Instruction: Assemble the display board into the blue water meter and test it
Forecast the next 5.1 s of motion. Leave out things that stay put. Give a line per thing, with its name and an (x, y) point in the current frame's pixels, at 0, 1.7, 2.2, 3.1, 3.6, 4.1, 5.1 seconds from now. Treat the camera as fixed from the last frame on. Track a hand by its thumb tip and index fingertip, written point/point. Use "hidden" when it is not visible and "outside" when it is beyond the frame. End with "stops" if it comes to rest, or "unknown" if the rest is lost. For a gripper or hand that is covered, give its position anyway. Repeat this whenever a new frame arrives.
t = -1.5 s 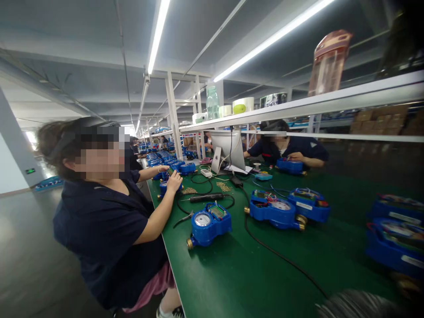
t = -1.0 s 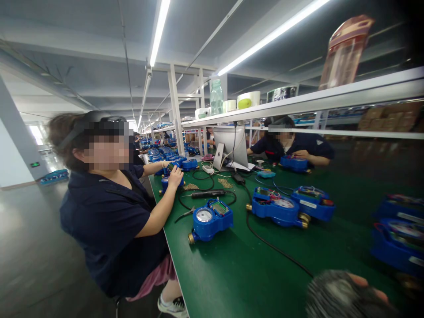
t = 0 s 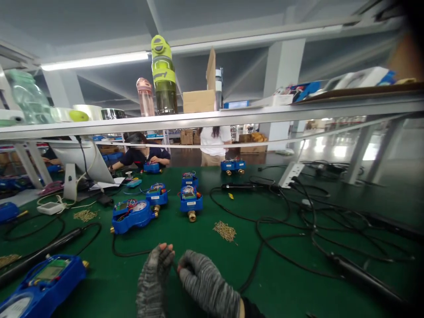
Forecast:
blue water meter: (191, 200) hidden (195, 232) (183, 293) outside outside outside
green LCD display board in blue holder: (190, 194) hidden (193, 230) (197, 309) outside outside outside

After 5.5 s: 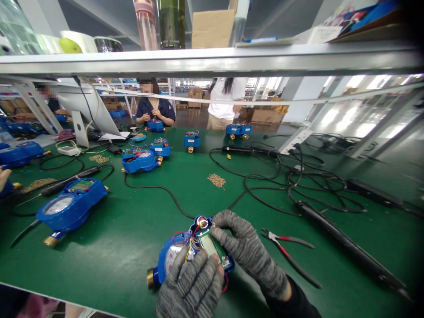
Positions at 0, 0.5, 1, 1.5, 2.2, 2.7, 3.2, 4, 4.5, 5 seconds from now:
blue water meter: (191, 254) (192, 255) (191, 255) (192, 254) (189, 251) (192, 254) (215, 255) (218, 250) (218, 252) (220, 246)
green LCD display board in blue holder: (211, 246) (211, 246) (211, 246) (212, 246) (207, 238) (209, 238) (217, 223) (220, 222) (218, 221) (214, 211)
left hand: (213, 281)/(222, 270) (210, 282)/(221, 269) (213, 280)/(222, 270) (213, 281)/(222, 272) (208, 279)/(216, 263) (173, 252)/(173, 231) (184, 228)/(184, 216) (207, 229)/(210, 208) (205, 238)/(210, 209) (206, 228)/(203, 200)
right hand: (214, 227)/(214, 231) (214, 228)/(215, 232) (213, 230)/(214, 230) (213, 229)/(217, 232) (216, 235)/(215, 224) (234, 259)/(219, 240) unknown

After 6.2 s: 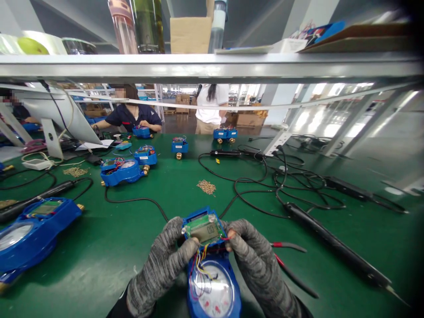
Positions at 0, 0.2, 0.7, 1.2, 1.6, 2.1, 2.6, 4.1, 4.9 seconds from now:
green LCD display board in blue holder: (203, 230) (197, 228) (196, 227) (195, 229) (193, 227) (194, 225) (193, 226) (187, 226) (187, 225)
left hand: (197, 239)/(198, 225) (191, 234)/(194, 222) (193, 237)/(193, 221) (199, 236)/(201, 221) (189, 232)/(189, 219) (190, 237)/(189, 224) (191, 233)/(192, 218) (180, 225)/(182, 210) (180, 225)/(185, 211)
right hand: (229, 235)/(228, 245) (221, 244)/(220, 246) (219, 245)/(218, 245) (225, 235)/(224, 236) (219, 231)/(219, 235) (220, 234)/(220, 234) (223, 231)/(225, 233) (221, 223)/(213, 225) (208, 221)/(209, 223)

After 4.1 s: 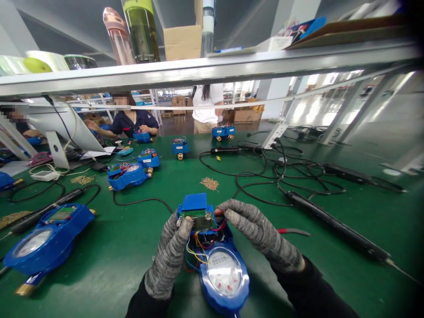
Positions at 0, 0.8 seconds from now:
right hand: (226, 211)/(219, 214) (214, 211)/(215, 214)

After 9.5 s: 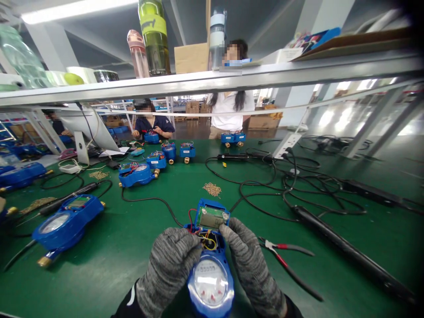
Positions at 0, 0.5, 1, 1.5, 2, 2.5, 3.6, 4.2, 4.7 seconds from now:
green LCD display board in blue holder: (213, 217) (214, 218) (214, 217) (215, 218) (219, 215) (219, 214) (221, 213) (218, 214) (217, 214)
left hand: (200, 244)/(199, 243) (206, 244)/(203, 232) (189, 226)/(192, 224) (203, 241)/(212, 228) (192, 230)/(191, 217) (200, 230)/(198, 226) (204, 233)/(208, 231) (202, 226)/(201, 227) (203, 224)/(203, 227)
right hand: (221, 224)/(218, 229) (221, 225)/(215, 218) (222, 224)/(215, 217) (224, 223)/(217, 216) (229, 221)/(222, 214) (229, 224)/(223, 216) (230, 222)/(222, 216) (226, 223)/(220, 219) (227, 224)/(220, 215)

